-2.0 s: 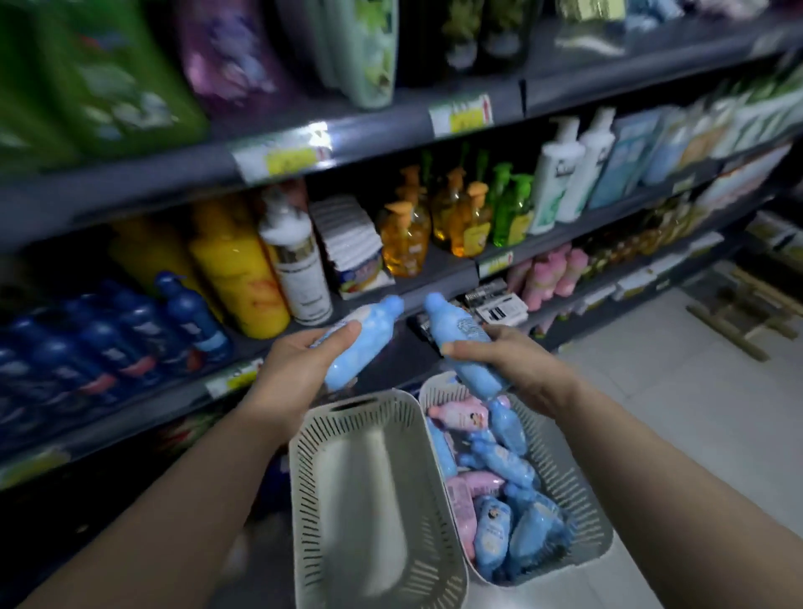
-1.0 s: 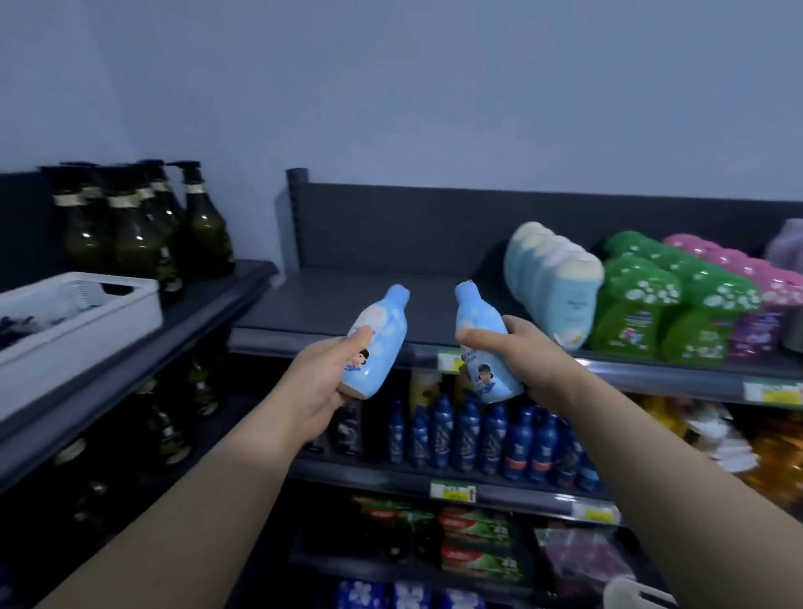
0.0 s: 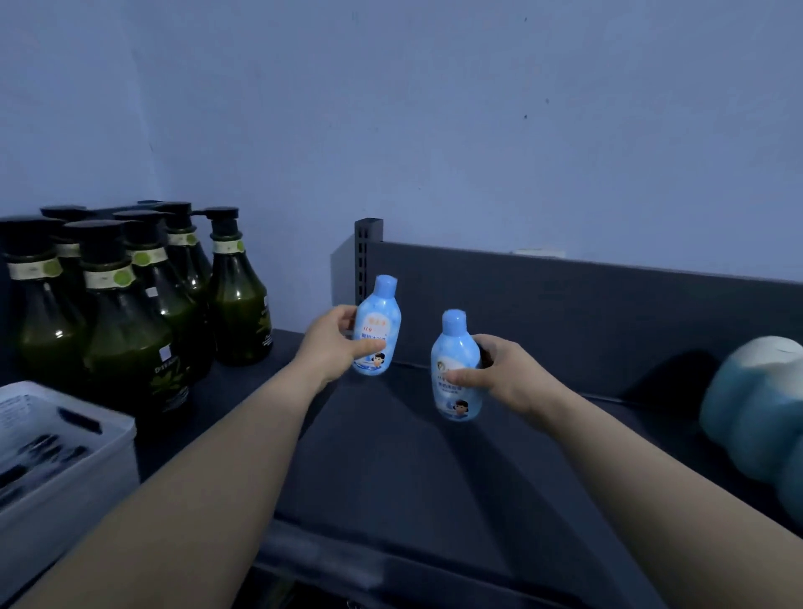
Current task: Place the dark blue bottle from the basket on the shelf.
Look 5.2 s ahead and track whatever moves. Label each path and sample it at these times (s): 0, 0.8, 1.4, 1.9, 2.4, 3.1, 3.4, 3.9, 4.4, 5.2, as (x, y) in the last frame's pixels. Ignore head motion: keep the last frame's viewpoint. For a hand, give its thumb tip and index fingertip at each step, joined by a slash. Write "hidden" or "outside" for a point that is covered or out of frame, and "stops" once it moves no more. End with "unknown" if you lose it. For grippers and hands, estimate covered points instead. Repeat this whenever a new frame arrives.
small blue bottle: (376, 328) (395, 337) (396, 320) stops
small blue bottle: (457, 368) (419, 354) (388, 350) (393, 337) stops
left hand: (383, 346)/(367, 318) (389, 351)/(383, 327) (349, 333)/(352, 320) (402, 353)/(405, 329) outside unknown
right hand: (444, 377)/(449, 355) (411, 359)/(421, 335) (386, 358)/(396, 336) (448, 390)/(466, 352) outside unknown

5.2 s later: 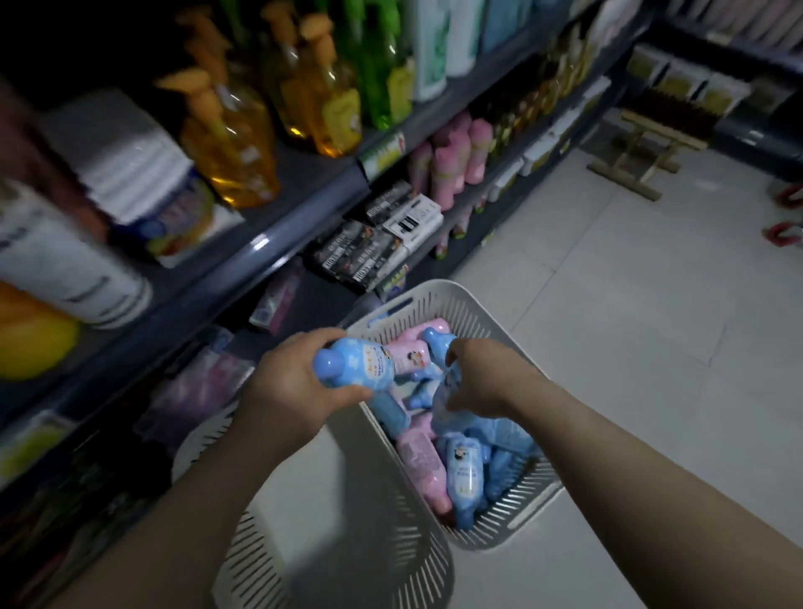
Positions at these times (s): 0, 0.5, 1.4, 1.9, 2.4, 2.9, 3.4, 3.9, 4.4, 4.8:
small blue bottle: (356, 364) outside hidden hidden hidden hidden hidden hidden hidden hidden
small blue bottle: (452, 397) (92, 533) hidden hidden hidden hidden hidden hidden hidden hidden
left hand: (374, 396)/(353, 343) outside unknown
right hand: (444, 399)/(446, 361) outside/(66, 482) unknown

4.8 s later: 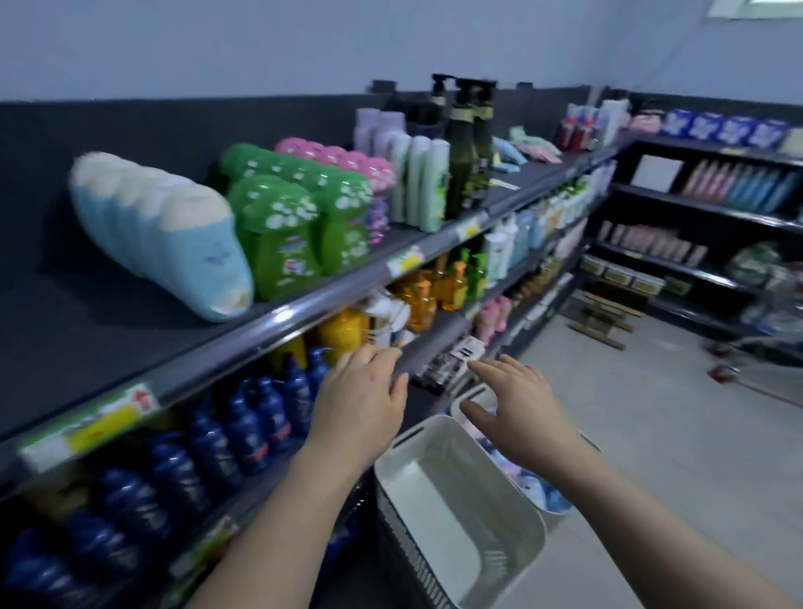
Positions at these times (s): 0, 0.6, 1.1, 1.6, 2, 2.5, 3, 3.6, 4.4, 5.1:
small blue bottle: hidden (509, 419) (509, 419) (515, 431) (513, 417) (498, 407) (488, 367) (437, 350) outside outside
small blue bottle: hidden (545, 464) (545, 464) (537, 454) (533, 459) (533, 455) (532, 388) (496, 353) outside outside
left hand: (405, 366)/(402, 345) (495, 375)/(491, 369) (498, 400)/(501, 394) (502, 427)/(516, 417) (513, 423)/(514, 408) (500, 416)/(497, 401) (490, 377)/(486, 358) (451, 362)/(432, 335) outside outside
right hand: (459, 395)/(463, 354) (560, 410)/(563, 392) (555, 439)/(552, 426) (550, 456)/(544, 445) (545, 463)/(538, 454) (539, 460)/(540, 445) (520, 392)/(527, 388) (486, 373)/(489, 353) outside outside

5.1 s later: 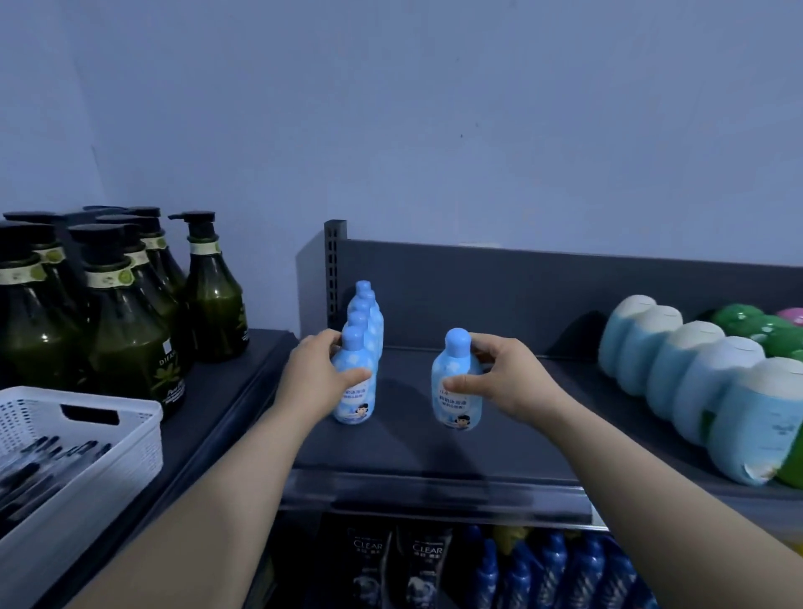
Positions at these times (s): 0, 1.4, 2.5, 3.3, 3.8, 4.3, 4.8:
small blue bottle: (354, 377) (354, 355) stops
small blue bottle: (457, 380) (343, 388) stops
left hand: (367, 373)/(349, 352) (312, 326)/(319, 316) (340, 304)/(348, 298) outside outside outside outside
right hand: (445, 385)/(445, 357) (394, 338)/(387, 333) (410, 329)/(407, 308) outside unknown

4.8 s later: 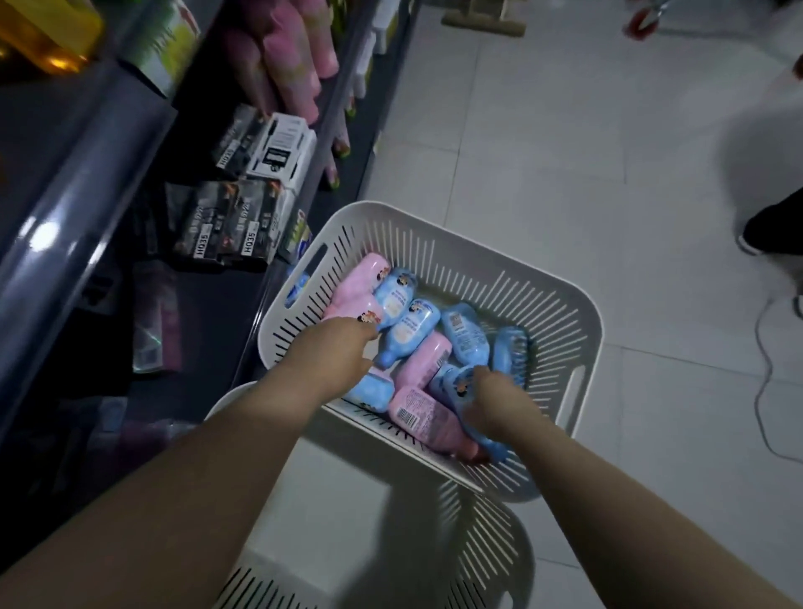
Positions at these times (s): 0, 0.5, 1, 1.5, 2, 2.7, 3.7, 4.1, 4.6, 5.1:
small blue bottle: (369, 392) (370, 387) (385, 357) outside hidden hidden hidden hidden hidden hidden
small blue bottle: (472, 402) (459, 356) (462, 337) (287, 454) hidden hidden hidden hidden hidden hidden
left hand: (373, 352)/(378, 330) (367, 389)/(358, 376) (388, 362)/(365, 344) outside unknown
right hand: (460, 400)/(476, 383) (453, 376)/(476, 346) (457, 363)/(478, 324) (346, 469)/(328, 298) unknown

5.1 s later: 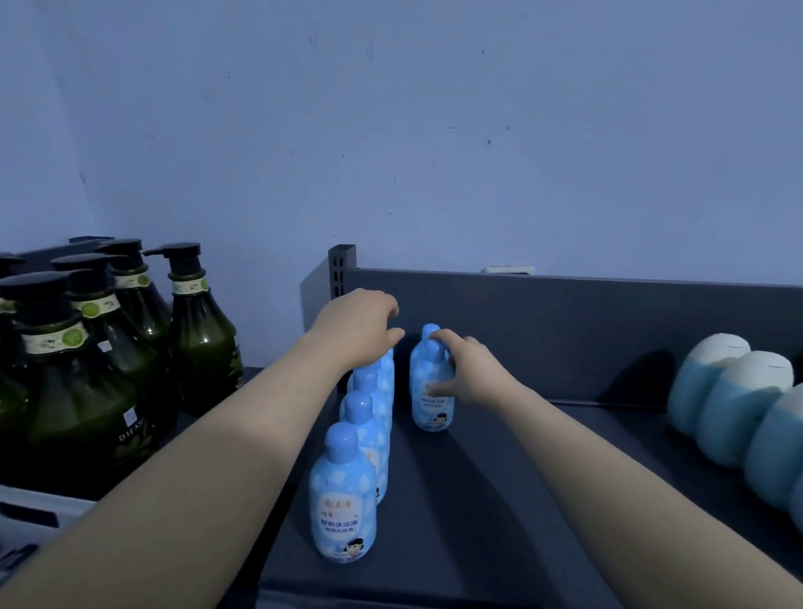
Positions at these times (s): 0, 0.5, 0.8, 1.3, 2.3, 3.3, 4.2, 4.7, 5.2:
left hand: (402, 320)/(395, 304) (423, 348)/(409, 346) (561, 398)/(548, 367) outside outside outside outside outside outside
right hand: (430, 382)/(430, 334) (465, 380)/(477, 335) (597, 441)/(605, 381) outside unknown

